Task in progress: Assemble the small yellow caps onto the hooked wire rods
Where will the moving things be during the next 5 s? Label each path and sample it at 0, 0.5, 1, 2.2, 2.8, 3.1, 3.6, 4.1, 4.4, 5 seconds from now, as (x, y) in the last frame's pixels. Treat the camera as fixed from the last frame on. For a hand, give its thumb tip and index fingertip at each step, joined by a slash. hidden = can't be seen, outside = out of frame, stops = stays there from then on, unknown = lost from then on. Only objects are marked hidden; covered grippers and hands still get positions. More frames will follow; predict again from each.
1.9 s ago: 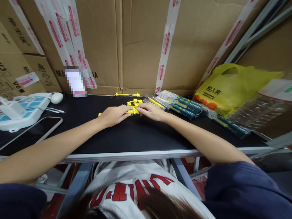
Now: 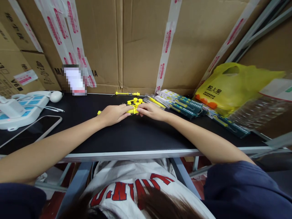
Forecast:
right hand: (136, 110)/(138, 116) (136, 114)/(137, 110) (136, 113)/(139, 114) (135, 112)/(138, 112) (135, 115)/(138, 111) (136, 112)/(139, 115) (136, 110)/(139, 114) (136, 116)/(138, 111) (136, 110)/(138, 115) (136, 114)/(137, 111)

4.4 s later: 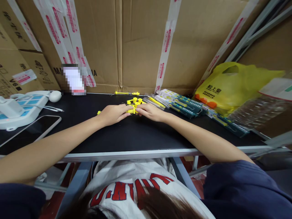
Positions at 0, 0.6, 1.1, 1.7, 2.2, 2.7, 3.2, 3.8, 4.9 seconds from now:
right hand: (136, 110)/(138, 115) (135, 114)/(136, 110) (135, 114)/(137, 112) (146, 107)/(144, 105) (148, 112)/(145, 110) (150, 110)/(146, 107) (150, 111)/(148, 108) (136, 115)/(136, 109) (137, 112)/(137, 109)

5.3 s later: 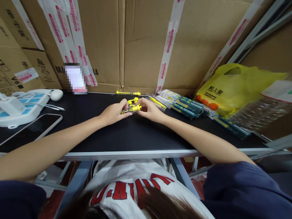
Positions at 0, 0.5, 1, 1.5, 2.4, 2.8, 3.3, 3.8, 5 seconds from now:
left hand: (131, 114)/(126, 110) (131, 111)/(131, 111) (129, 110)/(135, 101) (130, 109)/(133, 102) stops
right hand: (136, 112)/(137, 107) (136, 110)/(136, 106) (132, 107)/(134, 113) (134, 112)/(135, 115) (133, 114)/(134, 117) (133, 112)/(134, 115) (134, 108)/(137, 110) (135, 108)/(133, 107) (135, 106)/(133, 107)

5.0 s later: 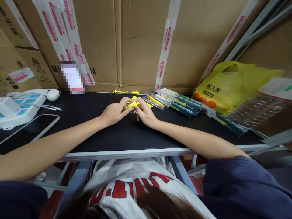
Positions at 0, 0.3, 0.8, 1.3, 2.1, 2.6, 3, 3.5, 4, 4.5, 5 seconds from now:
left hand: (131, 109)/(130, 103) (132, 109)/(130, 105) (131, 108)/(135, 97) (131, 108)/(136, 97) (128, 108)/(133, 98) (128, 108)/(132, 99) (131, 109)/(131, 98) (132, 108)/(135, 99) stops
right hand: (133, 105)/(131, 106) (134, 105)/(132, 106) (130, 104)/(132, 106) (132, 104)/(129, 104) (131, 110)/(135, 109) (131, 111)/(134, 114) (132, 106)/(134, 105) (131, 104)/(133, 106) stops

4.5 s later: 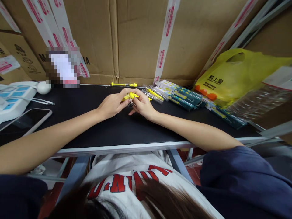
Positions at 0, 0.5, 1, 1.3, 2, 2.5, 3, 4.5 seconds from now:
hooked wire rod with yellow fittings: (127, 97) (127, 98) (126, 103) (127, 105) (125, 101) (126, 99) (129, 98) (124, 101)
small yellow cap: (135, 96) (135, 96) (132, 101) (133, 104) (132, 98) (134, 96) (135, 96) (130, 101)
left hand: (129, 100)/(133, 91) (129, 101)/(132, 92) (128, 107)/(132, 94) (129, 110)/(134, 97) (128, 105)/(127, 99) (129, 103)/(126, 97) (130, 101)/(135, 91) (128, 106)/(133, 100)
right hand: (128, 94)/(129, 96) (128, 97)/(129, 97) (129, 106)/(126, 100) (130, 111)/(130, 102) (130, 104)/(132, 100) (130, 100)/(129, 98) (129, 96)/(128, 95) (129, 102)/(130, 102)

